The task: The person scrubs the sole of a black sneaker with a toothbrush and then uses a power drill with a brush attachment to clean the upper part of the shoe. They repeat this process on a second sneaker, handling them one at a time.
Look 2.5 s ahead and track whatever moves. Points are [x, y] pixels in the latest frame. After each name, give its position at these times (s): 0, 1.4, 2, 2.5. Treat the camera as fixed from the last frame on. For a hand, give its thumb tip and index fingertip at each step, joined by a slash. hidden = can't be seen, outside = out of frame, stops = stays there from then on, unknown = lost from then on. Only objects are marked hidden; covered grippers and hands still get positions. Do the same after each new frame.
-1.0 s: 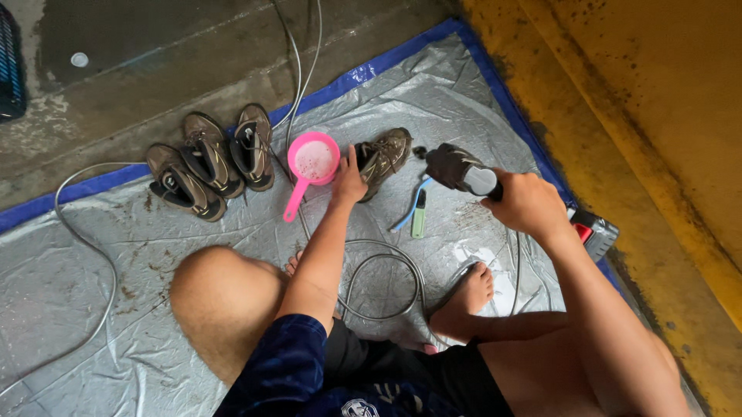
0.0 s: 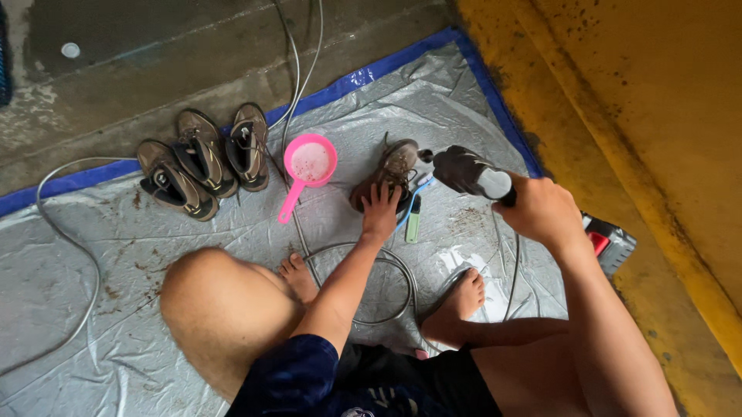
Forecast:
black cordless drill-like power tool with red battery latch: [499, 186] [438, 203] [463, 192] [474, 200]
right hand: [495, 209]/[502, 178] [449, 219]/[444, 193] [471, 211]/[467, 183] [466, 224]/[477, 205]

